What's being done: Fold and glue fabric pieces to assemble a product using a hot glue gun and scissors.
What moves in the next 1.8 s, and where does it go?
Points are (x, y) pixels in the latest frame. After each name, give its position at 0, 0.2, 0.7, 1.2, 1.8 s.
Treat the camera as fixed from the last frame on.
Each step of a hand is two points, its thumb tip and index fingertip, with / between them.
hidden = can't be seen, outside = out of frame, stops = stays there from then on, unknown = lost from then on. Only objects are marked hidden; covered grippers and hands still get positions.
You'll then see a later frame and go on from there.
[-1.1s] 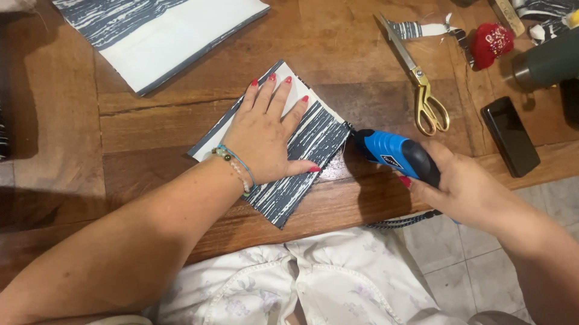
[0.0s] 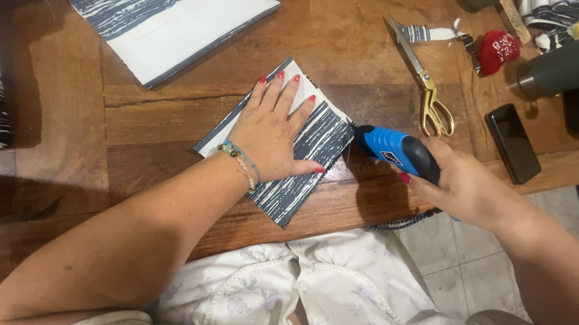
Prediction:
blue and black hot glue gun: (401, 153) (399, 150) (388, 142) (377, 129) (363, 113)
left hand: (322, 171)/(313, 99) (323, 170)/(313, 99) (323, 171)/(302, 92) stops
right hand: (411, 183)/(416, 156) (405, 179)/(407, 137) (396, 171)/(402, 143) (385, 157)/(391, 130) (367, 140)/(378, 119)

